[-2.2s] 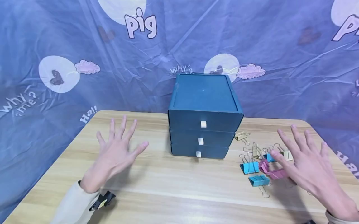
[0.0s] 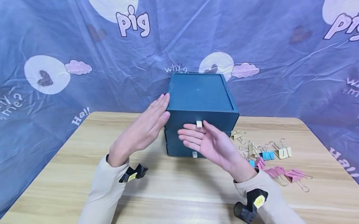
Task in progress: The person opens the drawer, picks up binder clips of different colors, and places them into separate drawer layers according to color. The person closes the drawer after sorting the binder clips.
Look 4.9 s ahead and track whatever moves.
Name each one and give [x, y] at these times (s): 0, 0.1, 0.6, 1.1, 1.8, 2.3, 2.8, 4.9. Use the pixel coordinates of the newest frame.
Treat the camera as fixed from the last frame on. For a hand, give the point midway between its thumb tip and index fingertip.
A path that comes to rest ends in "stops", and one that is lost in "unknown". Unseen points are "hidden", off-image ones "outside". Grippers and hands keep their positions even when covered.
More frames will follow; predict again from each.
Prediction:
top teal drawer with white pull tab: [201, 121] [201, 121] [201, 122] [202, 126] [202, 136] [202, 141] [204, 144] [204, 144]
right hand: [196, 124] [196, 123] [195, 125] [195, 131] [195, 150] [195, 159] [210, 174] [268, 178]

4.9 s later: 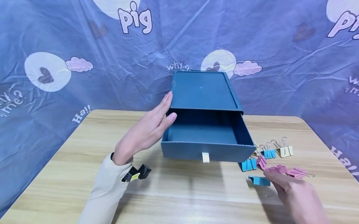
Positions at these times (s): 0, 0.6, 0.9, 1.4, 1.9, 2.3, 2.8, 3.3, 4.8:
large blue binder clip: [260, 181] [268, 172] [270, 143] [268, 127] [240, 126] [231, 129] [230, 130] [229, 132] [226, 138]
right hand: [271, 176] [282, 163] [291, 133] [291, 117] [269, 118] [249, 119] [245, 120] [242, 122] [258, 151]

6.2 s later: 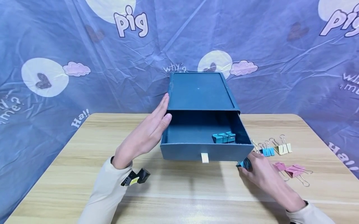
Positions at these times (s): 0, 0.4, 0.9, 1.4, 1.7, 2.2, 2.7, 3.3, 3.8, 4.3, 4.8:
large blue binder clip: [244, 164] [253, 156] [260, 142] [258, 131] [262, 124] [255, 115] [225, 123] [197, 137] stops
right hand: [246, 161] [252, 151] [265, 136] [263, 127] [268, 120] [262, 115] [232, 128] [213, 122] [259, 120] [277, 133] [279, 143]

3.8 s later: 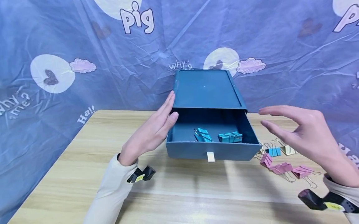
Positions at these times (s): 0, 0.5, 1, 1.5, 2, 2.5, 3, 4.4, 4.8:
small blue binder clip: [274, 152] [274, 152] [274, 152] [274, 152] [274, 151] [275, 149] [279, 145] [274, 129] [273, 126]
right hand: [267, 119] [285, 133] [286, 144] [285, 149] [286, 151] [277, 152] [279, 146] [281, 130] [280, 127]

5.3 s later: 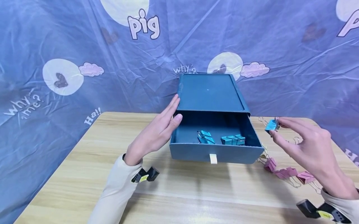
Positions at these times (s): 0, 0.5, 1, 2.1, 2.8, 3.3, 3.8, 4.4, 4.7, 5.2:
small blue binder clip: [272, 126] [269, 125] [268, 123] [239, 122] [224, 133] stops
right hand: [280, 127] [278, 124] [275, 121] [245, 122] [239, 122] [255, 166] [214, 184] [208, 162] [207, 160] [208, 154]

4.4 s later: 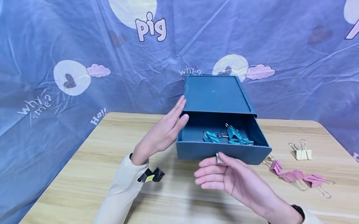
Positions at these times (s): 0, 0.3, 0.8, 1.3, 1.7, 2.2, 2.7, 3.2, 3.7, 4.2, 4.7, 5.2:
top teal drawer with white pull tab: [222, 143] [223, 141] [223, 138] [222, 135] [221, 134] [221, 133] [220, 128] [220, 125] [220, 123] stops
right hand: [214, 161] [214, 160] [214, 153] [213, 148] [213, 146] [213, 142] [212, 135] [212, 131] [211, 126] [211, 125] [209, 127] [209, 132]

